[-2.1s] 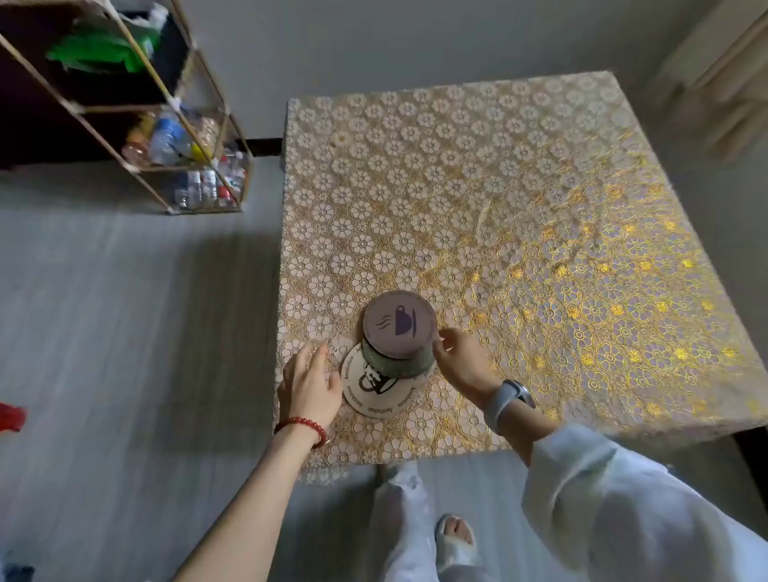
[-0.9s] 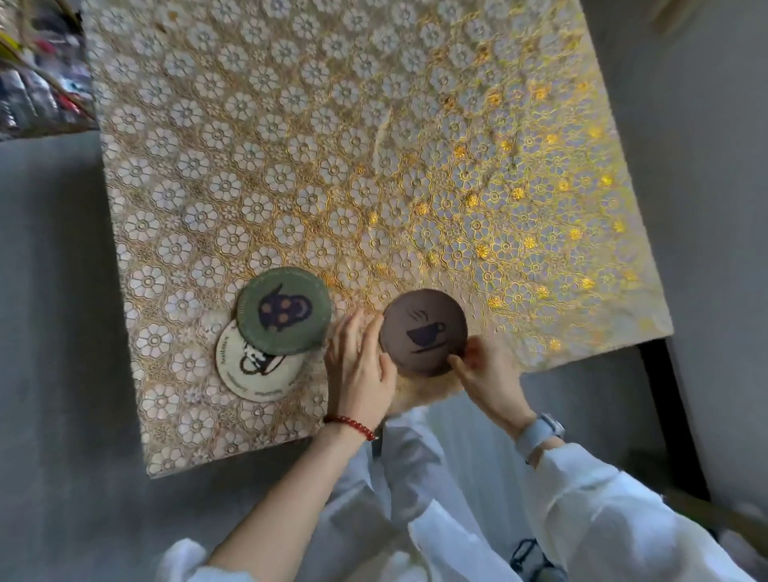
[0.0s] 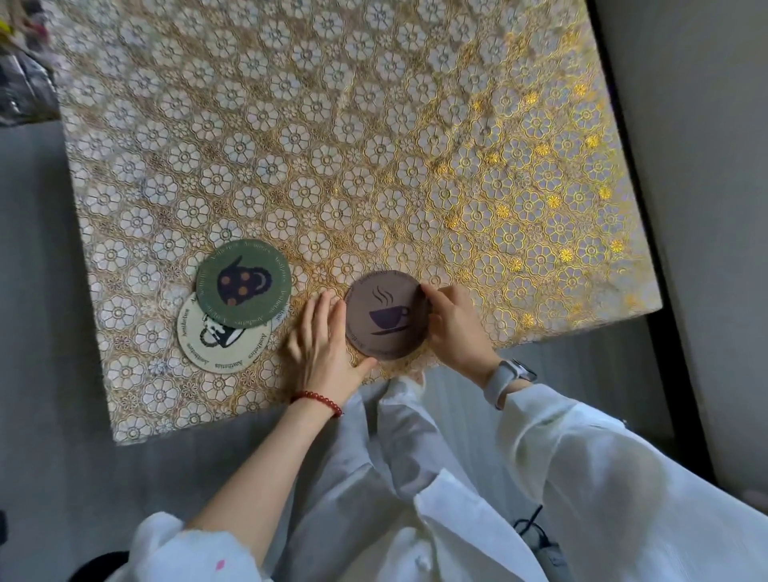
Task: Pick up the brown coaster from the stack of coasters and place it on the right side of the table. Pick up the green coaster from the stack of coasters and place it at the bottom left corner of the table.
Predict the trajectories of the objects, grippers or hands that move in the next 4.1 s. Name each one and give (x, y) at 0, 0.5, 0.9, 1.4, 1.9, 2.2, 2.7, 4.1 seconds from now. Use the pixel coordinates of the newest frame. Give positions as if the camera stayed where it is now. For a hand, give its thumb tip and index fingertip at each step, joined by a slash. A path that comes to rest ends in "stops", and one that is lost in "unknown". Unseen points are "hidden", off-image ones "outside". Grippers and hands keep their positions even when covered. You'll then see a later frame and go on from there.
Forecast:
green coaster with teapot print: (242, 283) (242, 283) (242, 283) (242, 283) (246, 284) (221, 287) (51, 295) (128, 160)
left hand: (373, 359)/(339, 298) (377, 362)/(337, 303) (377, 362)/(336, 304) (303, 337)/(285, 309) (168, 348)/(133, 326) (172, 346)/(135, 324) (12, 345)/(25, 306) (93, 140)/(140, 110)
right hand: (434, 315)/(423, 279) (434, 318)/(421, 282) (431, 326)/(422, 287) (387, 310)/(393, 260) (262, 293)/(297, 264) (257, 284)/(252, 274) (80, 289)/(79, 267) (122, 192)/(161, 178)

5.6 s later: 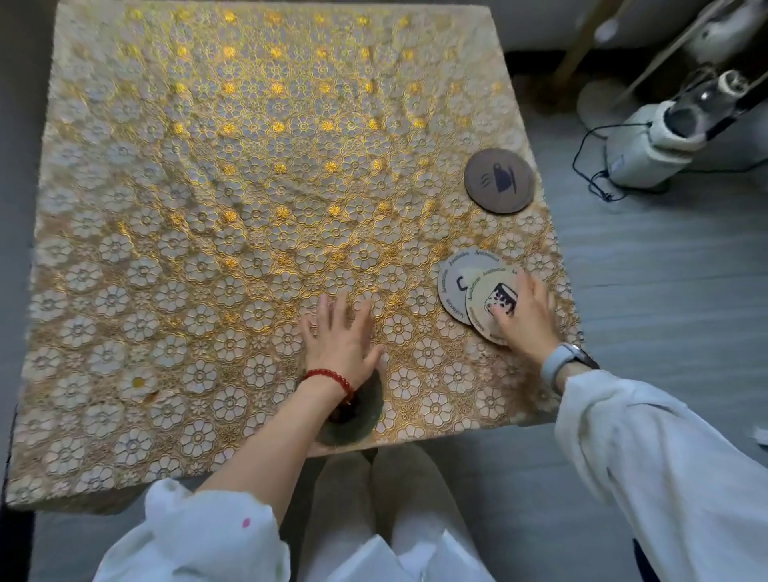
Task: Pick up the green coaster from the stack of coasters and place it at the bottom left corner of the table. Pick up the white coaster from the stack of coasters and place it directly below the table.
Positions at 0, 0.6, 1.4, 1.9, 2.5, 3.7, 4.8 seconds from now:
cream-white coaster with mug print: (499, 305) (393, 272) outside (40, 255) (98, 235) (111, 224) (107, 218)
left hand: (382, 340)/(365, 293) (314, 297)/(303, 273) outside outside outside/(40, 181) (75, 201)/(130, 180) (73, 198)/(128, 175)
right hand: (492, 306)/(516, 271) (395, 263)/(383, 249) outside (28, 241)/(40, 226) (73, 260)/(120, 235) (85, 241)/(132, 231) (77, 245)/(127, 234)

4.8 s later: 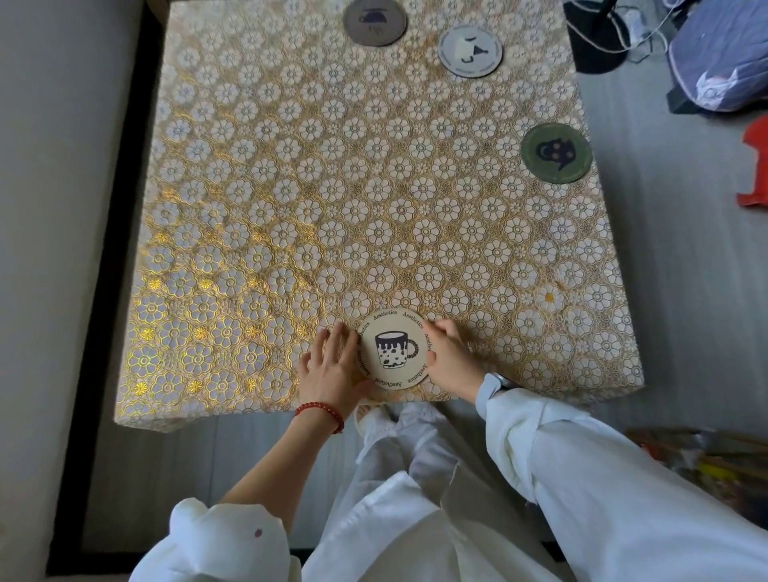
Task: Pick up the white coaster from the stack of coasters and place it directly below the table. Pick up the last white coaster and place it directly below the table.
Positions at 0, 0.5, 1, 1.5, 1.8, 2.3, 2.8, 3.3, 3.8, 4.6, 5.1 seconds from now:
white coaster with kettle print: (469, 50) (469, 50) (469, 50) (470, 52) (465, 39) (332, 119) (43, 320) (133, 167) (197, 174) (184, 174) (190, 171)
left hand: (375, 377)/(353, 326) (359, 368)/(355, 327) (372, 206)/(365, 174) (398, 109)/(381, 79) (394, 113)/(381, 84) (277, 186)/(264, 162) outside (42, 192)/(61, 171) (182, 155)/(213, 132) (169, 155)/(215, 147) (167, 163)/(214, 144)
right hand: (433, 353)/(420, 315) (430, 351)/(422, 315) (466, 206)/(456, 189) (472, 62)/(513, 46) (481, 48)/(490, 38) (343, 111)/(342, 100) (55, 300)/(55, 286) (158, 161)/(168, 152) (224, 177)/(237, 174) (165, 209)/(207, 203) (182, 200)/(212, 194)

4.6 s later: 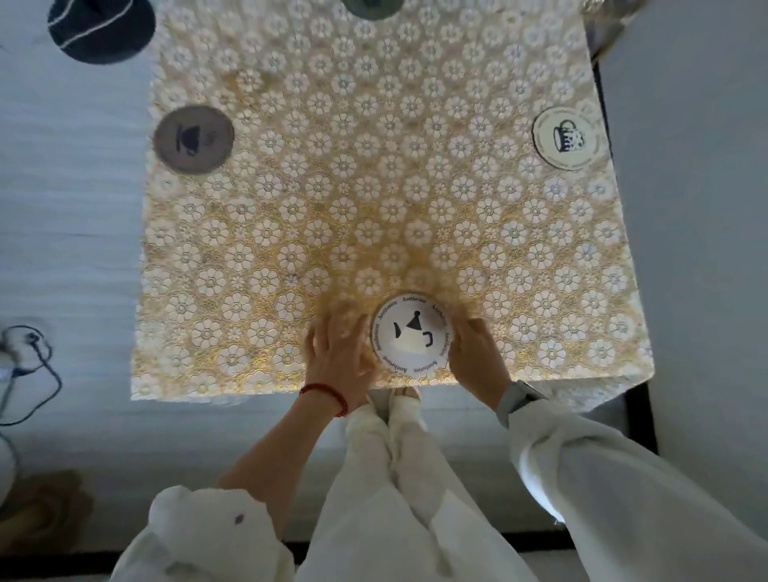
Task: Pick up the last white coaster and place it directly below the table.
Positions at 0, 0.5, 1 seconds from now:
right hand: (459, 342)/(448, 300) (450, 325)/(432, 301) (446, 339)/(434, 309)

